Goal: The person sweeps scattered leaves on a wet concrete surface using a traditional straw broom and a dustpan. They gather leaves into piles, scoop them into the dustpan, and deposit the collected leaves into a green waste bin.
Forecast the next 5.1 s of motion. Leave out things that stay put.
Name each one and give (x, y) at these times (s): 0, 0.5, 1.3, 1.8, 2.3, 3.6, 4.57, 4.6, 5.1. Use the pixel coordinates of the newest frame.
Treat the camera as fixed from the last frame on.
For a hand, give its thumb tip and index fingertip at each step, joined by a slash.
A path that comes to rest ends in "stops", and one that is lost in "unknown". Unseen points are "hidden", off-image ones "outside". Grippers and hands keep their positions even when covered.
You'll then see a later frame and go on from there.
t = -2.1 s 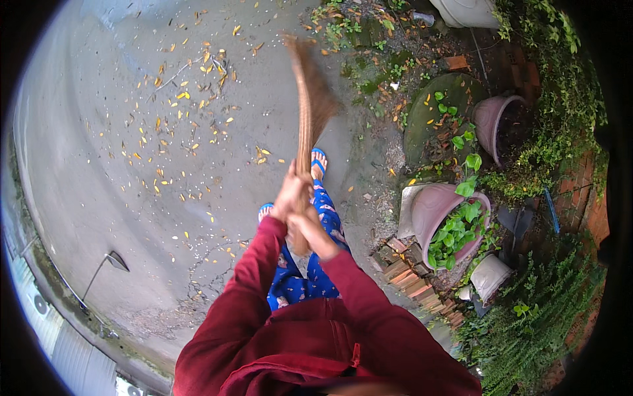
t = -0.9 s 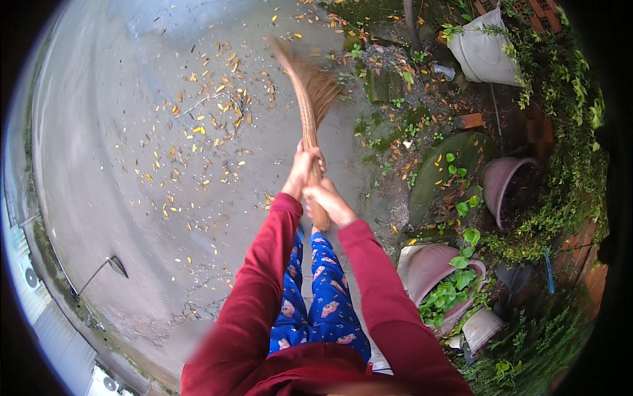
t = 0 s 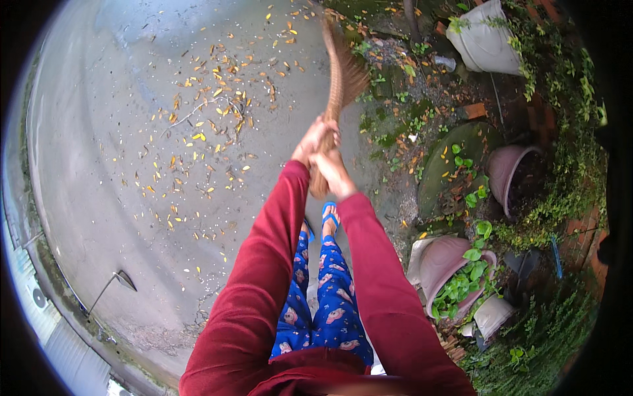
straw broom: (335, 101) (373, 209) (398, 224) (386, 230) (406, 232) (370, 171) (246, 182) (236, 183) (322, 69)
left hand: (337, 124)/(337, 118) (373, 275)/(362, 247) (399, 264)/(387, 247) (386, 266)/(378, 250) (399, 280)/(393, 263) (383, 207)/(367, 181) (263, 226)/(256, 205) (251, 220)/(242, 200) (339, 132)/(322, 112)
right hand: (313, 151)/(316, 144) (352, 317)/(354, 300) (390, 300)/(387, 299) (371, 302)/(368, 302) (374, 315)/(375, 308) (363, 252)/(362, 240) (238, 263)/(239, 267) (229, 260)/(231, 263) (303, 170)/(305, 173)

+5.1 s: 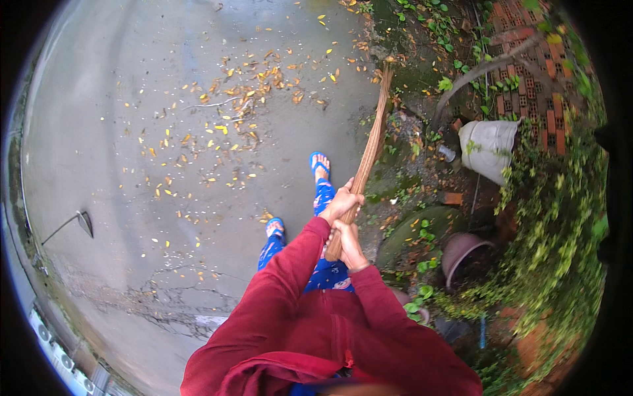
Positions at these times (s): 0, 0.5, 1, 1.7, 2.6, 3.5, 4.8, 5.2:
straw broom: (371, 153) (316, 102) (388, 100) (383, 93) (342, 85) (363, 55) (386, 80) (337, 31)
left hand: (361, 200)/(352, 177) (336, 151)/(310, 134) (389, 133)/(379, 125) (381, 124)/(373, 117) (366, 137)/(340, 117) (386, 92)/(360, 80) (393, 112)/(384, 108) (358, 64)/(338, 55)
right hand: (334, 220)/(333, 222) (333, 190)/(331, 183) (375, 146)/(374, 149) (362, 136)/(360, 139) (371, 167)/(366, 162) (397, 113)/(388, 109) (376, 124)/(374, 126) (365, 82)/(360, 82)

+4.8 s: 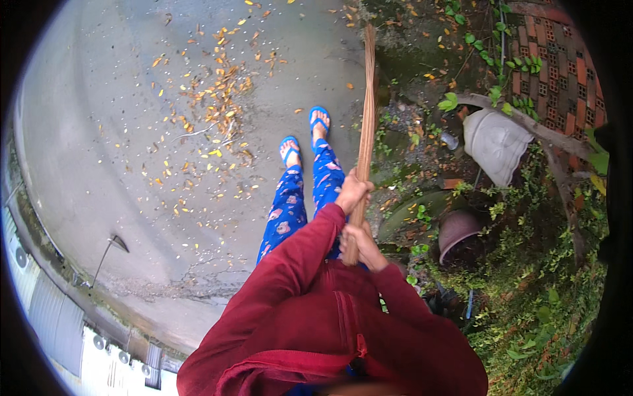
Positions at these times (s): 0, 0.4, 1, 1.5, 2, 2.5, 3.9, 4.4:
straw broom: (366, 144) (301, 87) (343, 54) (357, 18) outside outside outside (186, 41)
left hand: (370, 187)/(363, 172) (331, 134)/(307, 116) (349, 85)/(337, 72) (362, 65)/(343, 45) (358, 29)/(334, 15) (365, 33)/(336, 19) (367, 22)/(345, 12) (235, 44)/(211, 59)
right hand: (345, 228)/(345, 222) (332, 195)/(330, 180) (330, 119)/(330, 115) (336, 98)/(336, 91) (340, 57)/(342, 53) (362, 59)/(360, 57) (344, 47)/(344, 47) (256, 81)/(256, 76)

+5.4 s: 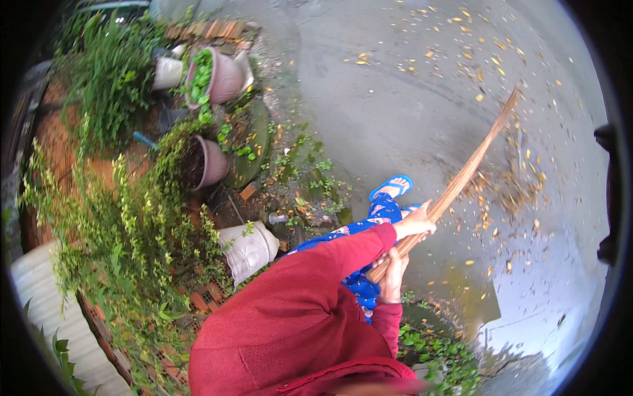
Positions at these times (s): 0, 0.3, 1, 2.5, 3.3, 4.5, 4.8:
straw broom: (453, 188) (323, 138) (363, 84) (354, 80) (249, 35) outside outside
left hand: (434, 230)/(430, 197) (337, 172)/(334, 170) (341, 109)/(356, 104) (363, 105)/(353, 99) (259, 42)/(258, 43) outside outside
right hand: (392, 246)/(391, 247) (319, 202)/(318, 205) (369, 122)/(371, 124) (451, 161)/(453, 165) (426, 73)/(429, 74) (357, 29)/(393, 25) (363, 17)/(396, 17)

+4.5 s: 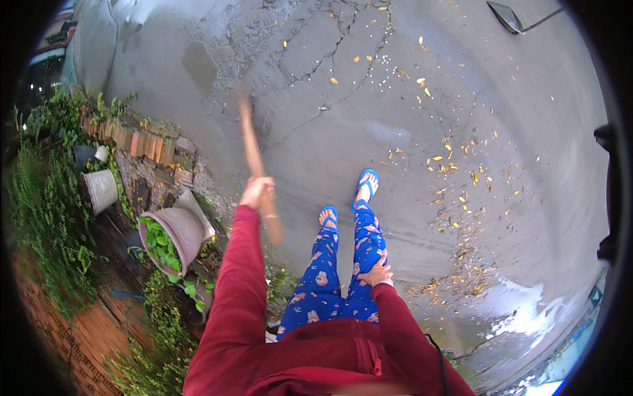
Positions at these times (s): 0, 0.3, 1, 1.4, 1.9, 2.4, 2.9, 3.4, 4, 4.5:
straw broom: (255, 163) (384, 150) (216, 113) (306, 57) (242, 50) (251, 26) (321, 24) (261, 4) outside outside
left hand: (270, 182)/(269, 184) (385, 190)/(372, 162) (232, 125)/(233, 132) (312, 82)/(300, 76) (262, 56)/(259, 59) (246, 63)/(235, 45) (328, 44)/(314, 39) (262, 19)/(254, 16) outside outside
right hand: (357, 280)/(386, 257) (365, 274)/(392, 250) (436, 125)/(436, 120) (318, 136)/(321, 131) (325, 140)/(364, 126) (344, 119)/(380, 102) (350, 109)/(379, 97) (346, 109)/(374, 100) (349, 90)/(379, 86) (350, 58)/(379, 60)

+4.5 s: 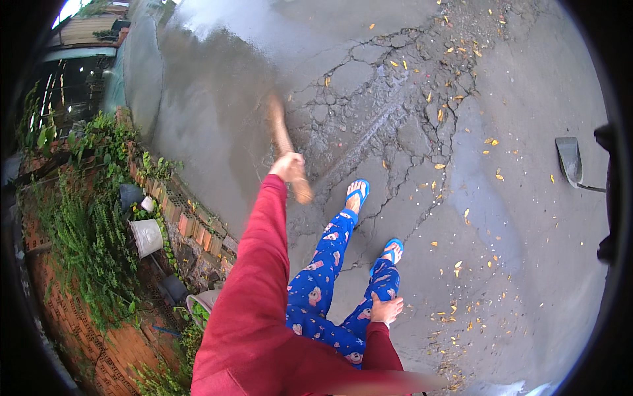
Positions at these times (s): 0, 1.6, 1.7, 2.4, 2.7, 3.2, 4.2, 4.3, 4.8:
straw broom: (285, 147) (272, 154) (269, 152) (389, 145) (384, 124) (421, 159) (388, 136) (367, 117) (315, 103)
left hand: (305, 158)/(304, 164) (264, 185)/(266, 160) (254, 186)/(259, 160) (371, 177)/(369, 150) (343, 166)/(356, 141) (386, 196)/(392, 166) (355, 171)/(368, 152) (317, 158)/(332, 135) (325, 127)/(323, 126)
right hand: (373, 295)/(397, 299) (389, 226)/(397, 226) (385, 225)/(396, 223) (345, 276)/(386, 273) (360, 258)/(395, 258) (370, 252)/(400, 253) (366, 247)/(393, 249) (366, 246)/(393, 249) (370, 254)/(399, 256)

